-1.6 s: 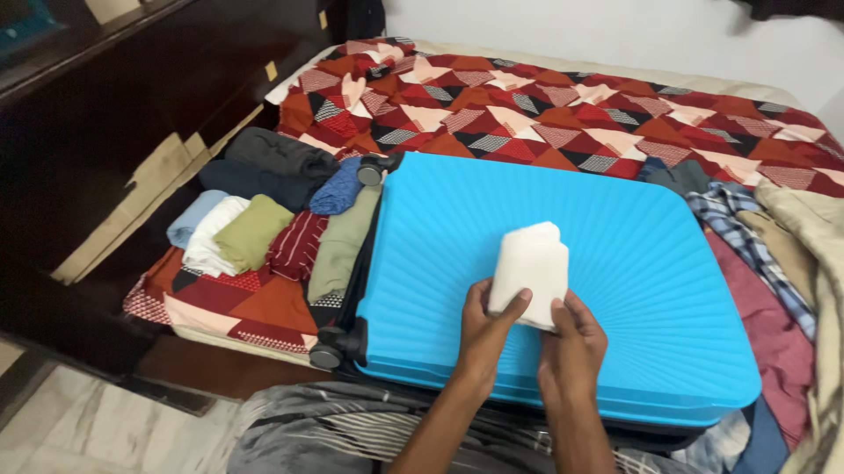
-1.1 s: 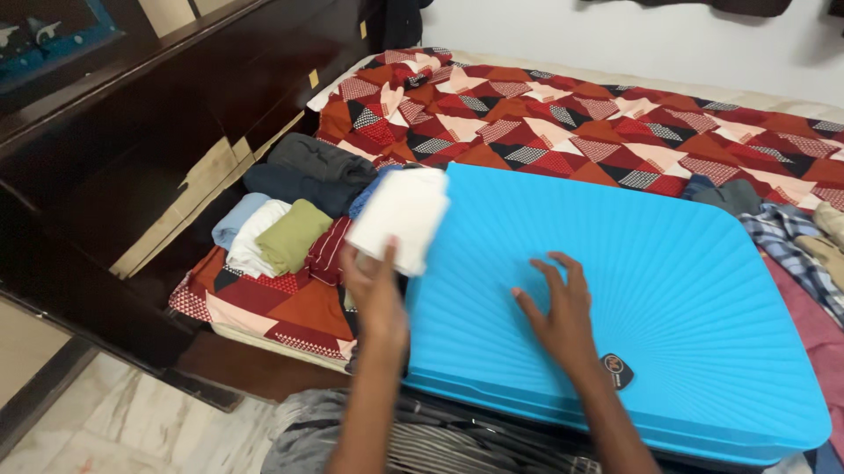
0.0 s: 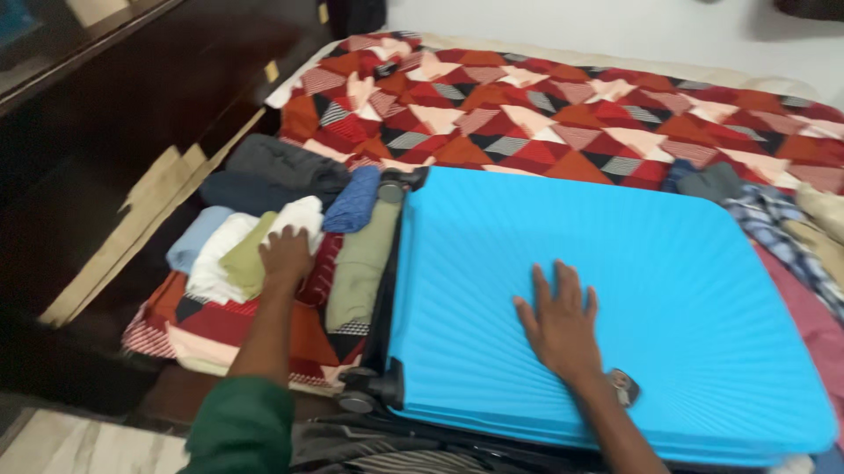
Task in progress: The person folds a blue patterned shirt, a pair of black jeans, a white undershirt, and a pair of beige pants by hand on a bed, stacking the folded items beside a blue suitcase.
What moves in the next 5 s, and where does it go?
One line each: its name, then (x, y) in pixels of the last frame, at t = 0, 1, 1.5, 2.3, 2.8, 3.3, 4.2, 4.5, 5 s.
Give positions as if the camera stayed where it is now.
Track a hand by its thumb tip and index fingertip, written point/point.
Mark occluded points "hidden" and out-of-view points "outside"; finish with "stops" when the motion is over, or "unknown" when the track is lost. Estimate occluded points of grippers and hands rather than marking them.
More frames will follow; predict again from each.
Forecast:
folded white undershirt: (297, 224) (330, 245) stops
light beige pants: (824, 211) outside outside (626, 423) (497, 396) (251, 300) (469, 301) (478, 302) (616, 336)
left hand: (306, 248)/(306, 234) (533, 361)/(518, 314) (530, 359)/(514, 314) (538, 390)/(529, 363) (429, 327)/(403, 295) (218, 175)/(178, 143) (604, 397)/(613, 368) (573, 390)/(565, 350) (480, 373)/(454, 317)
right hand: (517, 305)/(539, 269) outside outside outside/(545, 467) (605, 413)/(611, 389) (363, 371)/(359, 318) (703, 285)/(701, 283) (633, 330)/(639, 304) outside

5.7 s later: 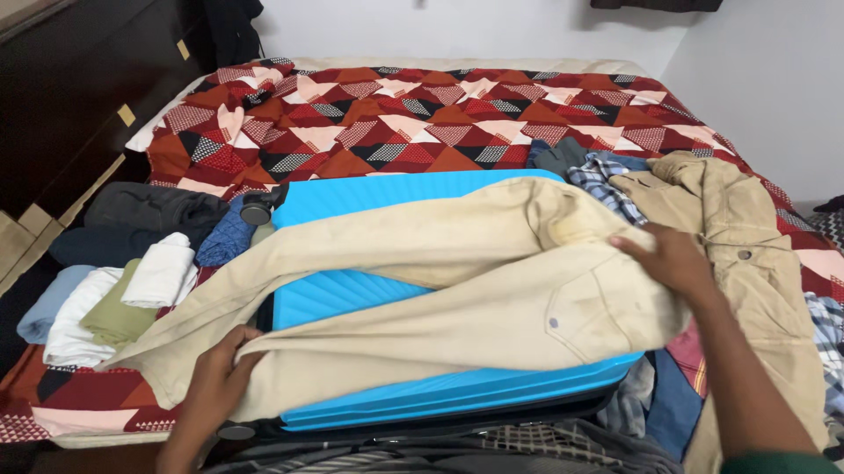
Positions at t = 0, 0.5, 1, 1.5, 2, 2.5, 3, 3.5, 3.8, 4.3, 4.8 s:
light beige pants: (462, 300) (482, 359) (529, 288) (505, 305) (504, 292) (531, 261) (509, 250) (516, 260) (517, 265) (508, 274) (511, 270)
left hand: (266, 353)/(263, 339) (244, 426)/(245, 397) (202, 385)/(194, 370) (219, 334)/(208, 310) (186, 286)/(179, 278) (151, 277)/(152, 257) (78, 252)/(109, 249) (62, 294)/(125, 289) (184, 320)/(177, 338) (85, 254)/(74, 258) (67, 227)/(61, 226)
right hand: (617, 245)/(637, 236) (639, 295)/(638, 252) (632, 125)/(653, 123) (556, 239)/(570, 213) (620, 241)/(618, 234) (535, 285)/(533, 248) (502, 274)/(501, 265) (526, 264)/(533, 251) (536, 261)/(541, 254) stops

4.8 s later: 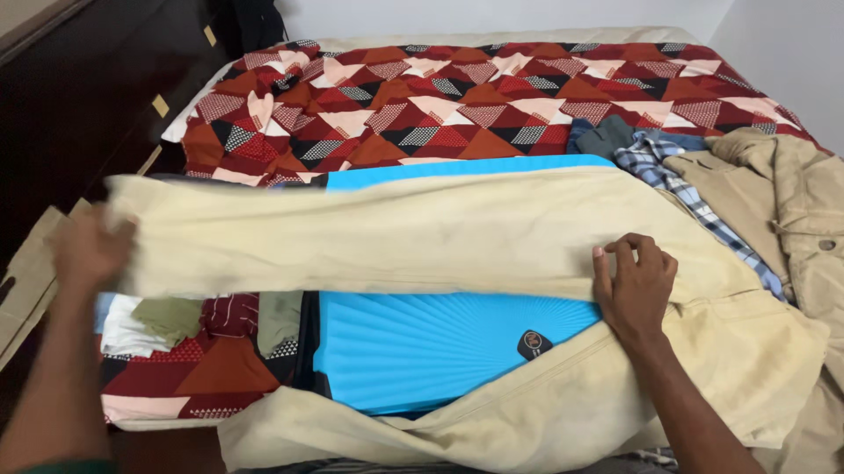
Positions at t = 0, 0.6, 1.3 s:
light beige pants: (574, 270) (582, 277) (635, 300)
left hand: (136, 223)/(130, 222) (194, 208)/(187, 196) (526, 244)/(520, 234)
right hand: (597, 254)/(607, 252) (602, 258)/(611, 258) (615, 253)/(619, 251)

